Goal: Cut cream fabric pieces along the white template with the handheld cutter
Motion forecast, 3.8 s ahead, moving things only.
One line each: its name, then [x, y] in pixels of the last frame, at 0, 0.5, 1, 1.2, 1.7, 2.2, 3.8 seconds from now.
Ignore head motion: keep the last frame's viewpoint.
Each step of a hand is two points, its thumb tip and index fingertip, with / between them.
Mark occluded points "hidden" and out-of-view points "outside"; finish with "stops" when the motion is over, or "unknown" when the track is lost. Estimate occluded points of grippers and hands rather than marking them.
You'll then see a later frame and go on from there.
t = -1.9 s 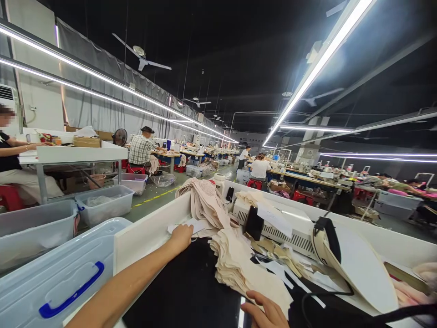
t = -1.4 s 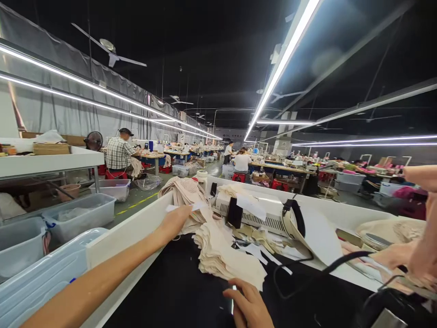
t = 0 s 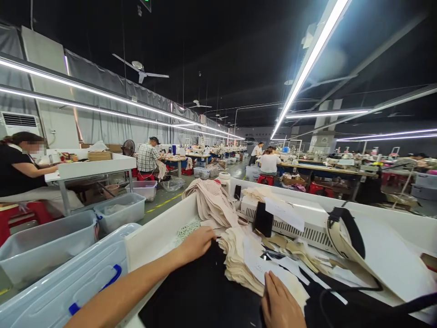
white paper template: [261, 265] [261, 264] [256, 261] [252, 259] [256, 261] [269, 269] [260, 288]
stack of cream fabric pieces: [251, 266] [251, 266] [251, 266] [251, 266] [251, 265] [248, 258] [235, 279]
pale rubber band: hidden hidden hidden [220, 255] [257, 270] [253, 279] hidden
left hand: [214, 245]/[218, 244] [207, 243]/[206, 237] unknown
right hand: [269, 291]/[263, 274] [270, 293]/[263, 274] [269, 294]/[259, 270] [268, 295]/[258, 270] [260, 290]/[253, 267] [262, 283]/[254, 266] [272, 274]/[268, 287]

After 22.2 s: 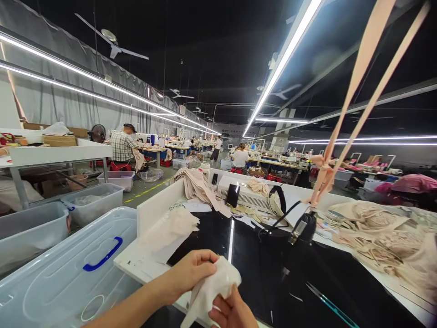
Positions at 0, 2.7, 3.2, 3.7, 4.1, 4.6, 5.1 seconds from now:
curved off-white fabric piece: [212, 288] [217, 273] [218, 271] [223, 272] stops
black handheld electric cutter: [302, 230] [302, 230] [302, 230] [302, 230] [299, 230] [275, 241] [273, 242]
left hand: [219, 271]/[222, 271] [224, 276]/[232, 278] [233, 288]/[240, 288] [242, 305]/[242, 299] [250, 316]/[243, 311] [250, 308]/[249, 310] [248, 304]/[250, 309]
right hand: [224, 278]/[211, 290] [239, 254]/[234, 256] [256, 280]/[238, 268] [307, 257]/[353, 236] [281, 237]/[301, 223] [273, 252]/[286, 236] [270, 253]/[283, 239]

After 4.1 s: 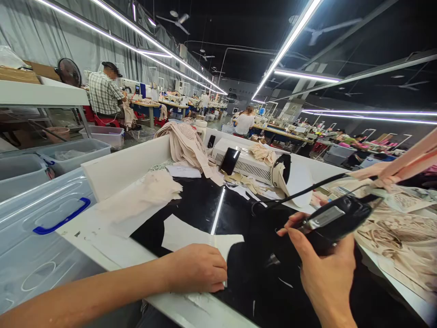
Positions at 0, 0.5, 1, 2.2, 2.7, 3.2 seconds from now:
black handheld electric cutter: [333, 224] [301, 256] [296, 253] stops
left hand: [224, 287]/[218, 283] [226, 283]/[225, 285] [224, 280]/[226, 284] [219, 301]/[225, 285] stops
right hand: [286, 221]/[316, 204] [274, 248]/[297, 225] [268, 246]/[292, 227] stops

